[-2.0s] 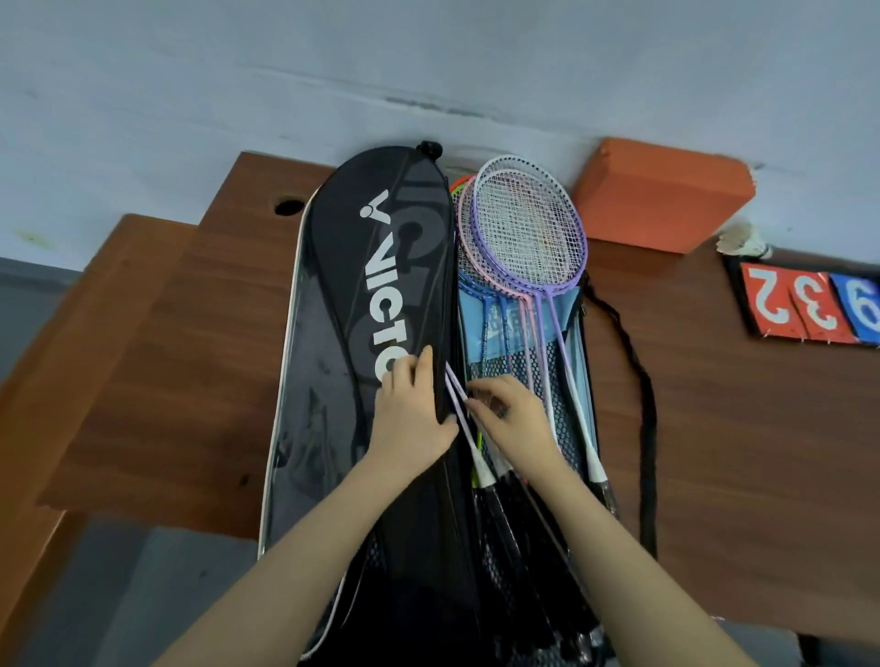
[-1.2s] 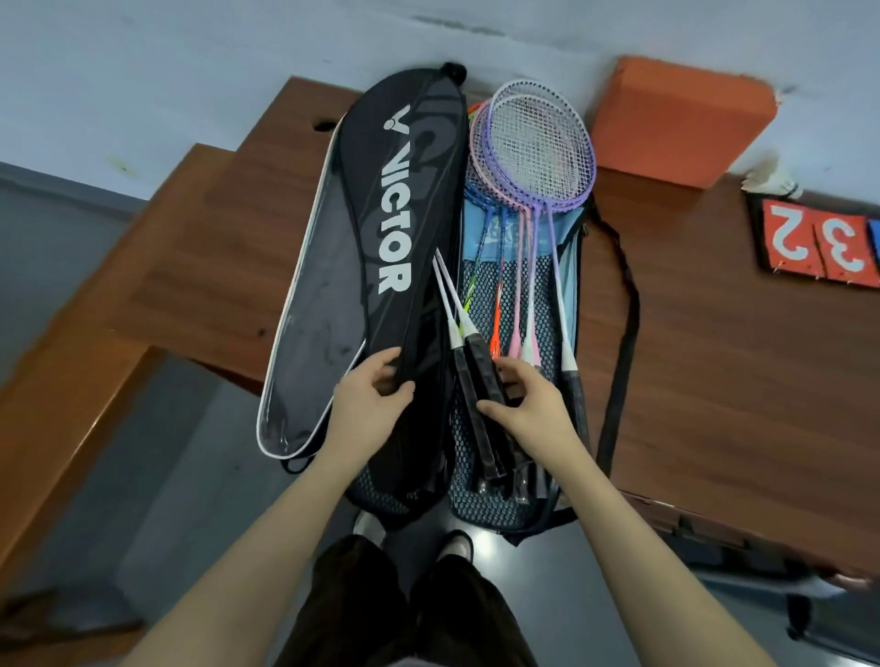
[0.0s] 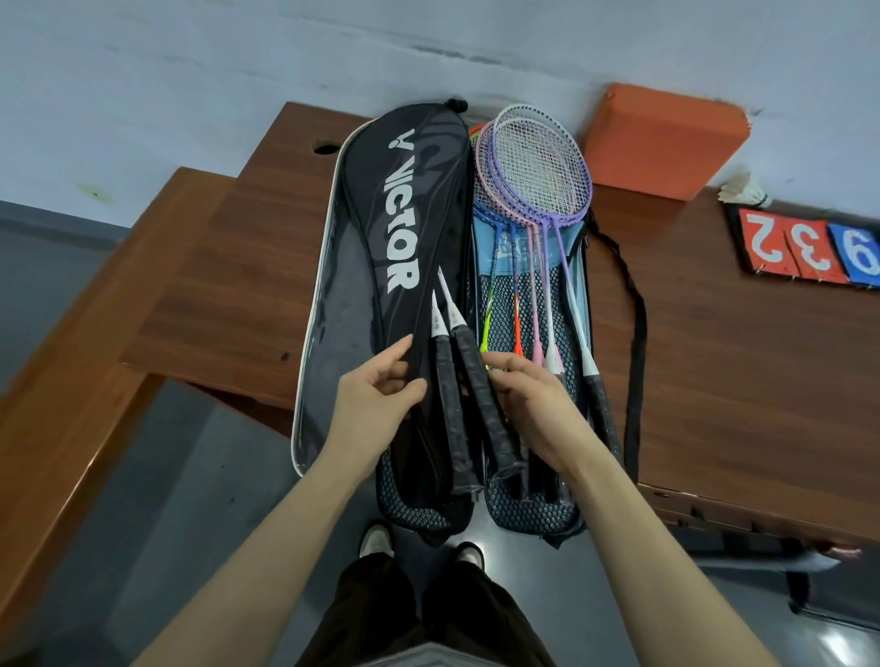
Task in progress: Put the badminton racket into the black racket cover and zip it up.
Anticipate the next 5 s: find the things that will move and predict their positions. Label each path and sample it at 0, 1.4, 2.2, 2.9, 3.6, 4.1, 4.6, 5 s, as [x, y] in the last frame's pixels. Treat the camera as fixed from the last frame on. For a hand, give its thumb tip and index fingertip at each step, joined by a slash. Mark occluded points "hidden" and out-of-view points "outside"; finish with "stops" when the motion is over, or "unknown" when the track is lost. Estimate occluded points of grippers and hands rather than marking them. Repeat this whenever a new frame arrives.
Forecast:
black Victor racket cover: [407, 250] [426, 235] [406, 234] [404, 250] [456, 258] [438, 259] [430, 263] [384, 332]
pair of pale-shafted rackets with black grips: [441, 292] [468, 266] [447, 258] hidden hidden hidden hidden hidden
left hand: [425, 383]/[411, 332] [475, 368]/[466, 323] [443, 407]/[429, 339] [432, 409]/[428, 367] [477, 373]/[464, 347] [414, 238]/[393, 219] [396, 235]/[366, 208] [342, 310]/[314, 285]
right hand: [489, 373]/[468, 360] [516, 399]/[509, 346] [507, 367]/[484, 333] [452, 414]/[446, 377] [527, 408]/[536, 376] [479, 249]/[497, 240] [471, 237]/[475, 221] [419, 297]/[419, 277]

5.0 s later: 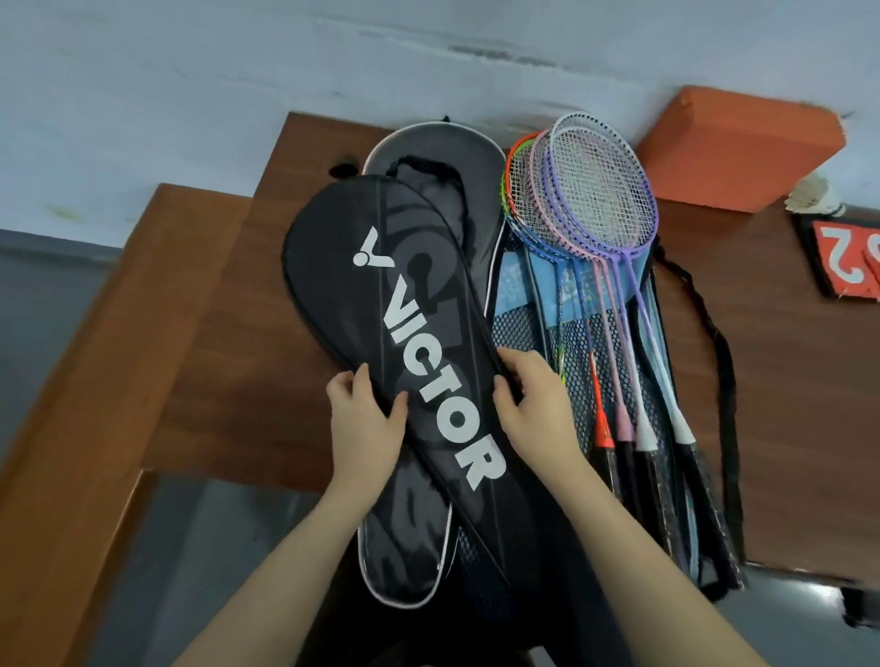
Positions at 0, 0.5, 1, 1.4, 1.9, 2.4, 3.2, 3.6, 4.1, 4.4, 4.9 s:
black Victor racket cover: [458, 419] [456, 425] [432, 406] [413, 387] [385, 367] [396, 380] [405, 372] [407, 384] [403, 390] [414, 390] [419, 399]
left hand: [404, 393]/[364, 361] [398, 307]/[390, 298] [377, 182]/[385, 160] [360, 159]/[368, 154] [344, 127]/[349, 126] [362, 139]/[362, 131] [369, 107]/[385, 110] [358, 116]/[369, 111] [405, 195]/[417, 203] [411, 193]/[421, 202] [428, 289]/[444, 287]
right hand: [499, 379]/[494, 350] [465, 301]/[478, 284] [423, 232]/[428, 221] [392, 222]/[391, 210] [368, 132]/[356, 126] [388, 142]/[386, 156] [403, 116]/[391, 117] [452, 222]/[442, 219] [432, 215]/[426, 221] [461, 296]/[455, 298] [469, 337]/[461, 335]

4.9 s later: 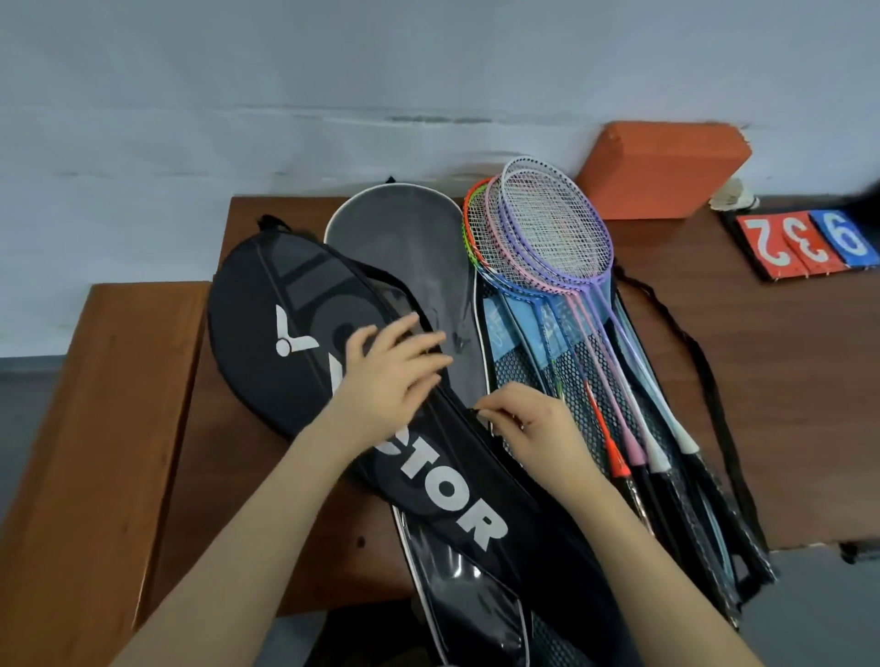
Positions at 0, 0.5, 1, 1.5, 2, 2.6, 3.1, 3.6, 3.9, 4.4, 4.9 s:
black Victor racket cover: [448, 487] [431, 461] [414, 430] [390, 410] [380, 419] [387, 426] [387, 413] [363, 397] [357, 415] [306, 393] [243, 381]
left hand: [431, 372]/[443, 363] [428, 356]/[434, 364] [483, 417]/[492, 407] [446, 380]/[456, 380] [511, 436]/[515, 434] [582, 478]/[576, 476] [561, 446]/[564, 443] [402, 451]/[347, 430] [403, 464]/[346, 437] [312, 463]/[283, 423] [226, 448]/[206, 398]
right hand: [483, 412]/[475, 412] [495, 415]/[485, 414] [514, 415]/[505, 414] [559, 445]/[547, 445] [595, 480]/[589, 479] [639, 513]/[622, 504] [638, 512]/[624, 500] [466, 426]/[461, 381] [448, 459]/[436, 405] [380, 492]/[382, 434] [275, 488]/[295, 435]

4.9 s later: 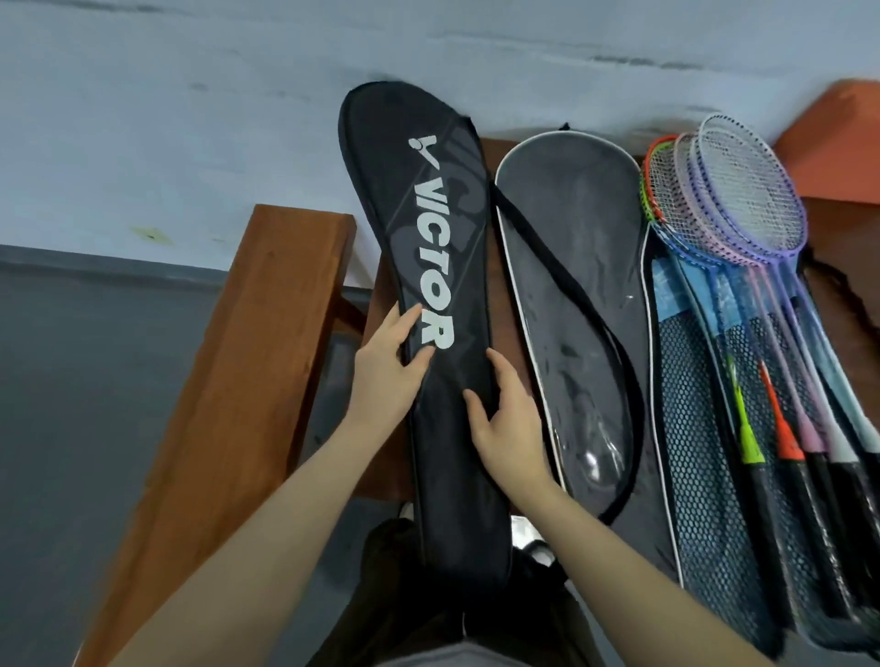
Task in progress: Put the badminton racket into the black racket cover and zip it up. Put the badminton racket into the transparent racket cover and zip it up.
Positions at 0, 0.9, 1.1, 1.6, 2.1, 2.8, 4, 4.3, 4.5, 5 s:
black Victor racket cover: [437, 292] [424, 318] [425, 319] [414, 322] stops
transparent racket cover with white piping: [588, 371] [588, 371] [588, 371] [588, 371] [583, 354] [580, 365] [551, 392] [567, 375] [581, 354] [642, 327]
left hand: [430, 345]/[418, 297] [508, 404]/[486, 351] [491, 404]/[485, 349] [454, 401]/[456, 367] [550, 412]/[553, 384] [624, 388]/[611, 368] [625, 351]/[644, 322] [616, 343]/[623, 315] [602, 330]/[605, 282] [671, 264]/[688, 215]
right hand: [467, 389]/[487, 346] [590, 384]/[621, 350] [591, 379]/[591, 354] [476, 426]/[479, 409] [630, 416]/[651, 402] [671, 412]/[665, 389] [618, 367]/[627, 353] [632, 344]/[640, 319] [649, 296]/[653, 263] [717, 279]/[727, 235]

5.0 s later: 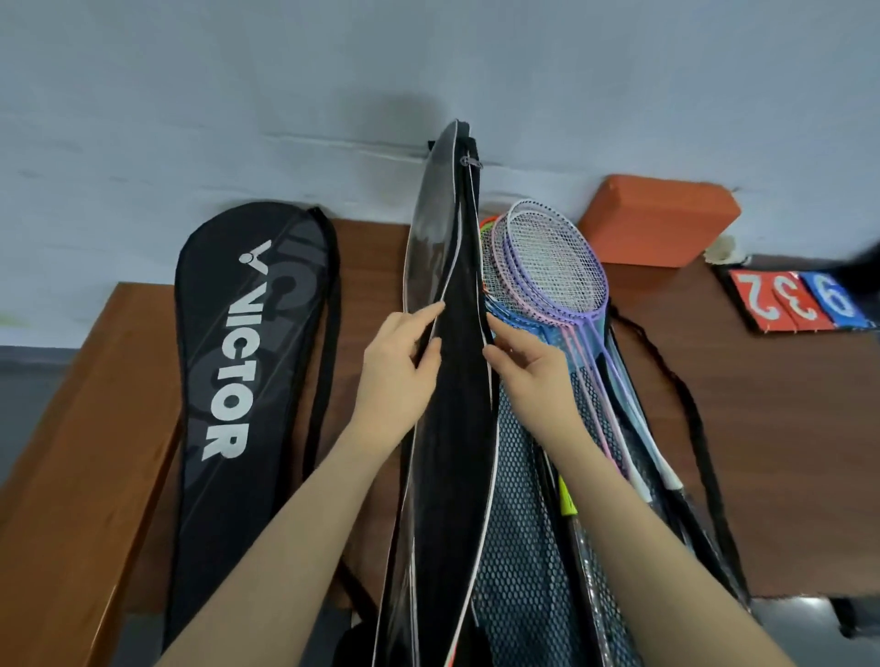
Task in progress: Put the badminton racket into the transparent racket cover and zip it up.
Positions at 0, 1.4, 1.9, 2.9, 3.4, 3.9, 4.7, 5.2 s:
transparent racket cover with white piping: [454, 392] [516, 391] [509, 385] [513, 394] [517, 397] [512, 393] [505, 395] [513, 401]
pair of purple and white rackets: [593, 355] [604, 352] [592, 351] [657, 340] [675, 418] [667, 453] [661, 476] [657, 469]
left hand: [434, 339]/[442, 296] [539, 348]/[542, 317] [529, 347]/[535, 317] [525, 339]/[528, 309] [532, 332]/[529, 310] [533, 332]/[529, 315] [549, 343]/[546, 321] [554, 348]/[551, 323]
right hand: [486, 348]/[486, 310] [622, 385]/[618, 370] [595, 371]/[605, 353] [659, 356]/[661, 326] [684, 437]/[675, 406] [673, 469]/[662, 437] [664, 478]/[657, 440] [650, 484]/[649, 435]

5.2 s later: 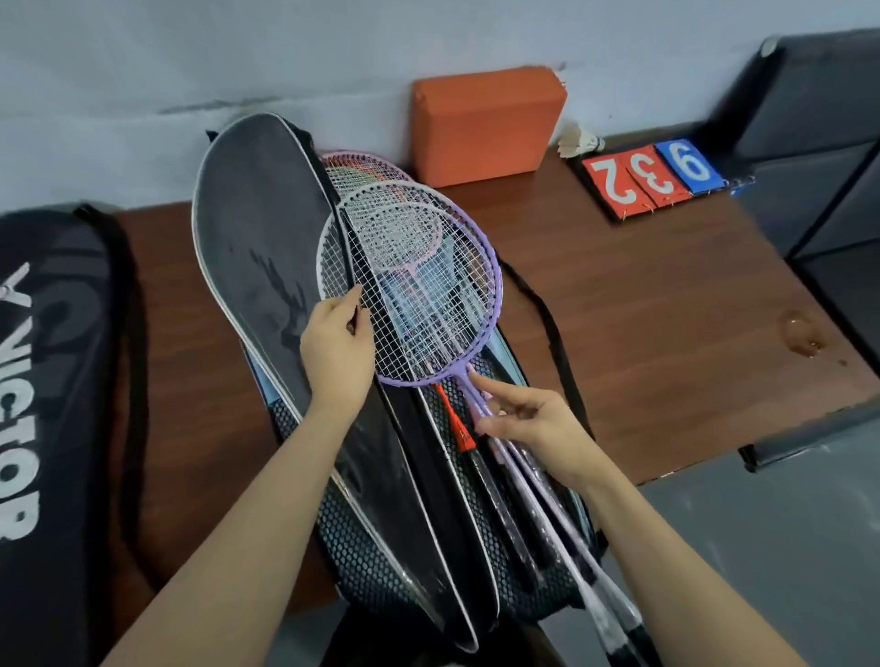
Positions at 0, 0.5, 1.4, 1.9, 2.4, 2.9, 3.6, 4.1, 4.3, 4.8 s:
transparent racket cover with white piping: [349, 374] [352, 372] [356, 379] [360, 380] [357, 387] [336, 393] [265, 408] [279, 420] [284, 432] [281, 459]
pair of purple and white rackets: [484, 410] [513, 386] [535, 420] [528, 429] [497, 450] [400, 386] [324, 385] [323, 387] [323, 394] [308, 405]
left hand: [360, 309]/[353, 280] [364, 315]/[360, 282] [357, 305]/[353, 278] [378, 313]/[367, 276] [376, 313]/[370, 276] [342, 358]/[313, 302] [293, 392]/[281, 358] [381, 475]/[320, 421] [392, 519]/[334, 470] [343, 539]/[321, 497]
right hand: [478, 428]/[470, 378] [501, 393]/[487, 365] [525, 425]/[513, 400] [516, 434]/[504, 389] [486, 451]/[464, 432] [389, 388]/[379, 378] [323, 373]/[317, 361] [423, 473]/[418, 443] [439, 504]/[429, 476] [350, 471]/[350, 442]

